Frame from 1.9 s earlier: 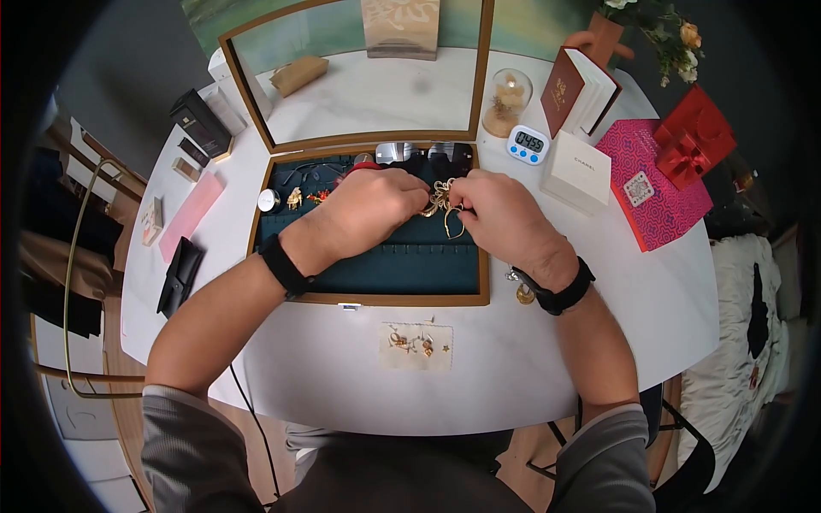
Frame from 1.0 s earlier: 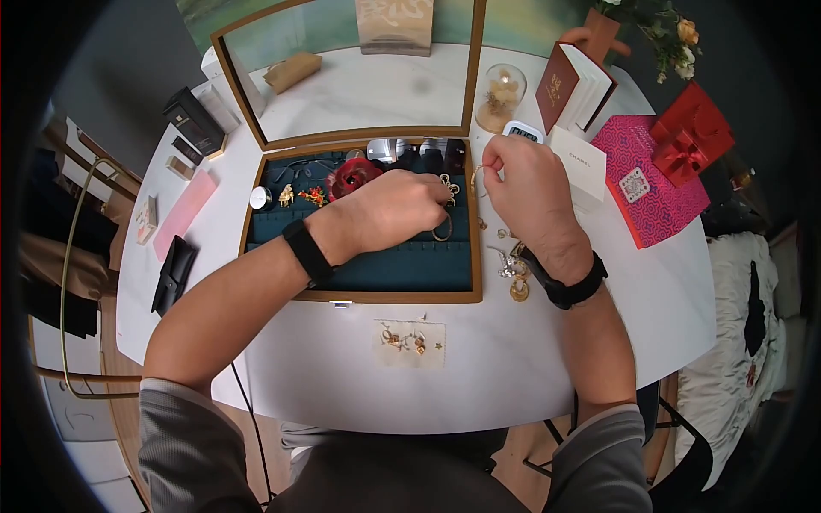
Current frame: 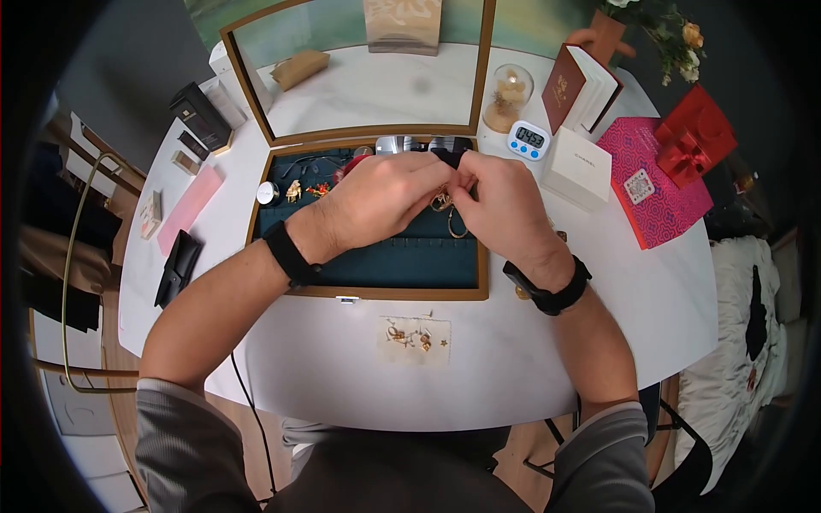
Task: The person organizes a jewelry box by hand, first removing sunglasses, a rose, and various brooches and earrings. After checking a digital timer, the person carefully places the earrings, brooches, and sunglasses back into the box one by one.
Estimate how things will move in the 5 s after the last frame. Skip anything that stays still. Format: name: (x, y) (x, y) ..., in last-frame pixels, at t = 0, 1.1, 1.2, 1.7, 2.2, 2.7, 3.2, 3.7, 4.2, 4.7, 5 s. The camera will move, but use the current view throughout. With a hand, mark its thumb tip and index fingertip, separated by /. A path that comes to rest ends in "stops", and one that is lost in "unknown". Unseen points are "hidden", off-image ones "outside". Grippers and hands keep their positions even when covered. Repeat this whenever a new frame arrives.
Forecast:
gold oval hoop earring: (440, 199) (435, 221) stops
silver pearl sprig brooch: (512, 266) (512, 266) (512, 266) (512, 266) (512, 266) (512, 266) (512, 266) (510, 260) (508, 259) (507, 257) (399, 213)
left hand: (434, 197)/(452, 183) (438, 209)/(441, 202) (438, 208)/(438, 203) (433, 209)/(432, 204) (435, 208)/(434, 204) (399, 187)/(401, 182) (361, 241)/(355, 217) (331, 225)/(327, 202) (317, 226)/(315, 205) (340, 225)/(346, 196) (394, 234)/(406, 197)
right hand: (455, 184)/(462, 188) (474, 196)/(483, 198) (477, 195)/(484, 198) (477, 197)/(484, 196) (475, 211)/(477, 210) (539, 149)/(547, 156) (524, 279)/(530, 273) (516, 273)/(525, 272) (511, 269)/(509, 265) (506, 269)/(504, 258) (398, 214)/(400, 206)

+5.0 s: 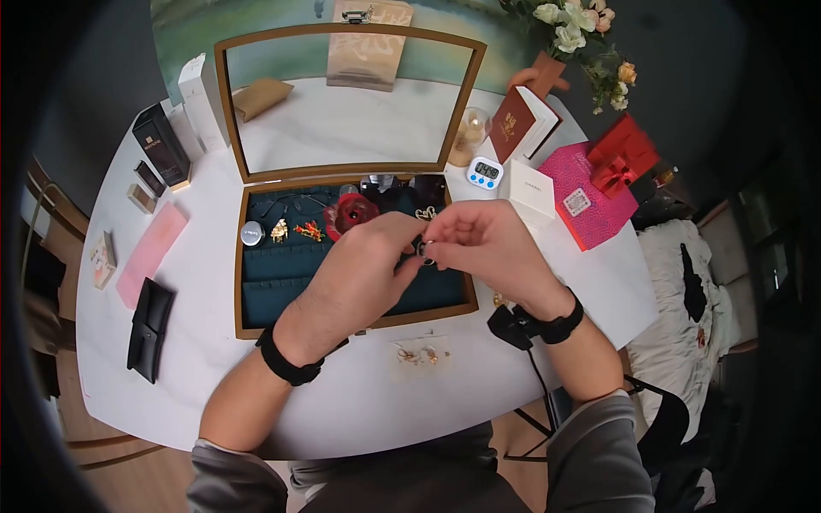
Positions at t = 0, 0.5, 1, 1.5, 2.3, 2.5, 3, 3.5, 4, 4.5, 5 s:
silver pearl sprig brooch: (422, 248) (403, 235) (369, 199) (384, 221) (397, 232) (398, 239) (397, 235) (391, 230) (414, 196) stops
left hand: (415, 266)/(427, 234) (410, 248)/(422, 235) (377, 211)/(383, 191) (388, 227)/(392, 220) (395, 222)/(396, 216) (393, 229)/(397, 224) (395, 224)/(402, 223) (388, 215)/(394, 215) (406, 195)/(409, 181) (416, 215)/(419, 186) (409, 210)/(411, 187)
right hand: (427, 250)/(425, 242) (416, 222)/(408, 224) (438, 221)/(439, 220) (433, 223)/(434, 224) (432, 224)/(436, 221) (440, 220)/(438, 222) (440, 220)/(438, 217) (423, 226)/(425, 226) (424, 214)/(426, 220) (437, 205)/(431, 219) (437, 206)/(421, 203)

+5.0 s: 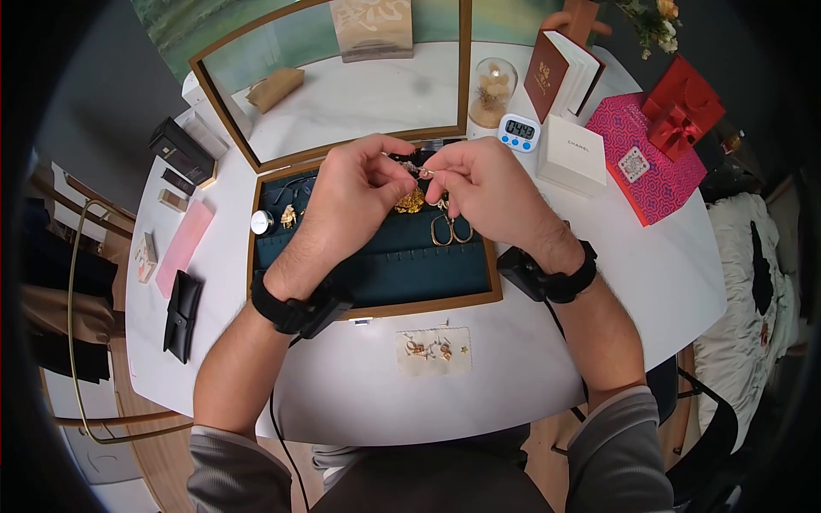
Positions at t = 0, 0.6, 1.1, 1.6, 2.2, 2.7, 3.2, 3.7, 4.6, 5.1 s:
silver pearl sprig brooch: (417, 171) (406, 177) (409, 207) (410, 227) (412, 229) (407, 228) (414, 230) (418, 228) (410, 228) (410, 228)
gold openwork flower brooch with yellow stone: (441, 194) (441, 194) (441, 194) (441, 194) (441, 194) (442, 196) (439, 195) (447, 171) (422, 184) (399, 185)
left hand: (406, 184)/(409, 156) (402, 187)/(411, 157) (398, 200)/(413, 181) (408, 220)/(419, 205) (417, 218)/(423, 205) (401, 211)/(407, 197) (408, 227)/(413, 209) (411, 231)/(415, 211) (411, 199)/(417, 155) (389, 197)/(392, 157)
right hand: (439, 176)/(422, 174) (438, 188)/(428, 192) (430, 216)/(432, 223) (448, 188)/(456, 191) (475, 169)/(487, 170) (459, 187)/(453, 186) (451, 197)/(450, 192) (455, 178)/(454, 170) (432, 191)/(431, 174) (422, 179)/(413, 152)

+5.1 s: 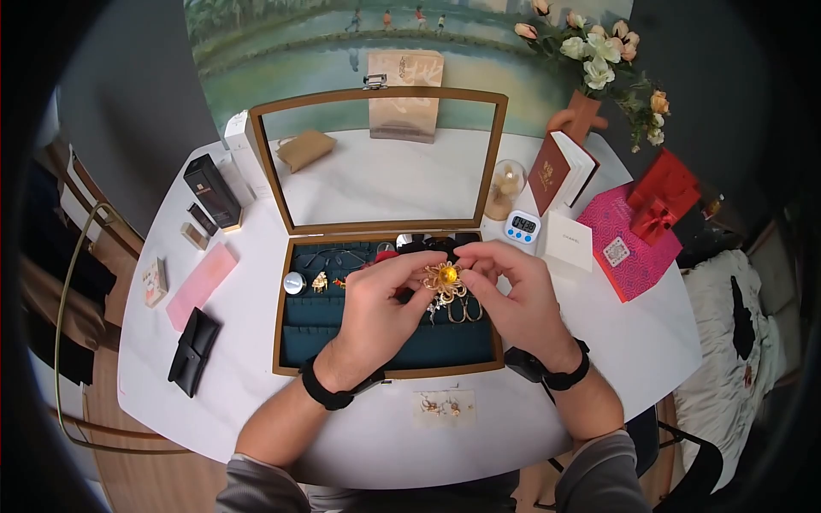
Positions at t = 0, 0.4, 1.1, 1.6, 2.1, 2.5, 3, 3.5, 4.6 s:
gold openwork flower brooch with yellow stone: (445, 278) (450, 288) (456, 265) (454, 263) (450, 263) (450, 266) (446, 266) (439, 278) (427, 293)
left hand: (432, 285)/(440, 255) (434, 290)/(448, 259) (441, 283)/(444, 238) (436, 271)/(442, 239) (424, 265)/(434, 250) (423, 268)/(434, 256) (426, 269)/(432, 255) (422, 273)/(432, 264) (405, 278)/(443, 259)
right hand: (463, 275)/(457, 254) (461, 276)/(456, 274) (477, 264)/(473, 265) (475, 264)/(469, 270) (471, 274)/(467, 271) (470, 275)/(470, 269) (464, 281)/(467, 274) (458, 289)/(457, 272) (452, 306)/(455, 300)

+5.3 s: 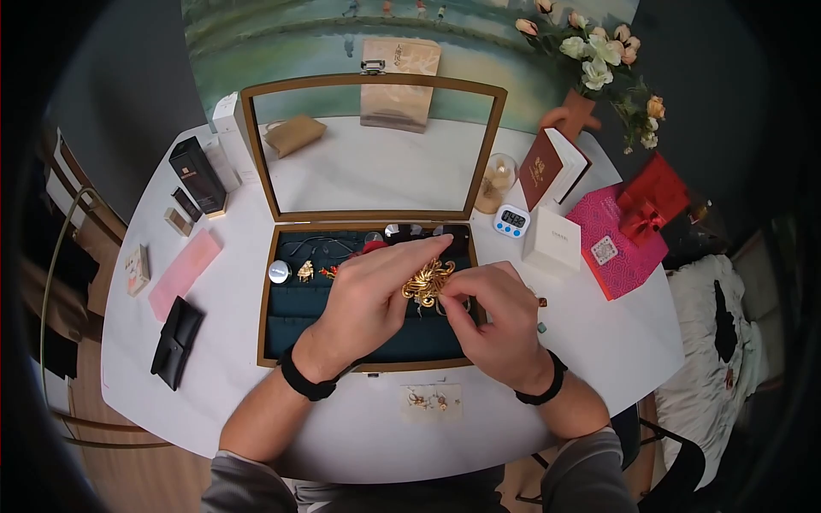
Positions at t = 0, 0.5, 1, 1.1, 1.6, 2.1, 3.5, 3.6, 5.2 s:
gold openwork flower brooch with yellow stone: (428, 282) (440, 273) (444, 256) (443, 258) (446, 277) (448, 283) (442, 290) stops
left hand: (399, 272)/(442, 238) (422, 273)/(434, 259) (430, 271)/(436, 272) (429, 270)/(436, 271) (433, 273)/(438, 288) (432, 282)/(431, 295) (434, 282)/(439, 290) stops
right hand: (449, 296)/(453, 293) (462, 277)/(466, 265) (465, 270)/(468, 262) (464, 270)/(467, 262) (474, 261)/(460, 251) (463, 264)/(449, 262) (452, 287)/(447, 273) (451, 287)/(446, 275) (450, 284)/(450, 281)

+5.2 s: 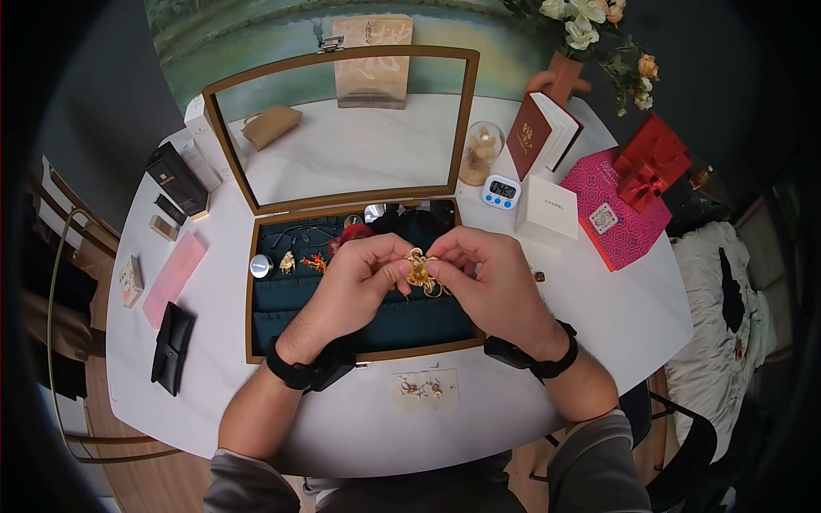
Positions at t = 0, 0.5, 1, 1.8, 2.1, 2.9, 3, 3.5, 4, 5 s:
gold openwork flower brooch with yellow stone: (421, 272) (421, 271) (417, 244) (420, 253) (428, 262) (429, 262) (430, 259) (423, 250) (422, 247) (439, 252)
left hand: (411, 263)/(419, 267) (412, 263)/(420, 267) (401, 246)/(406, 247) (406, 254)/(409, 256) (413, 262)/(414, 264) (413, 262)/(415, 262) (413, 262)/(417, 260) (403, 253)/(409, 248) (403, 251)/(413, 246) (397, 297)/(405, 272)
right hand: (429, 265)/(430, 261) (431, 263)/(431, 259) (440, 253)/(436, 241) (442, 248)/(447, 246) (439, 248)/(446, 245) (448, 246)/(443, 242) (451, 242)/(443, 236) (448, 251)/(440, 249) (447, 249)/(446, 242) (454, 248)/(458, 247)

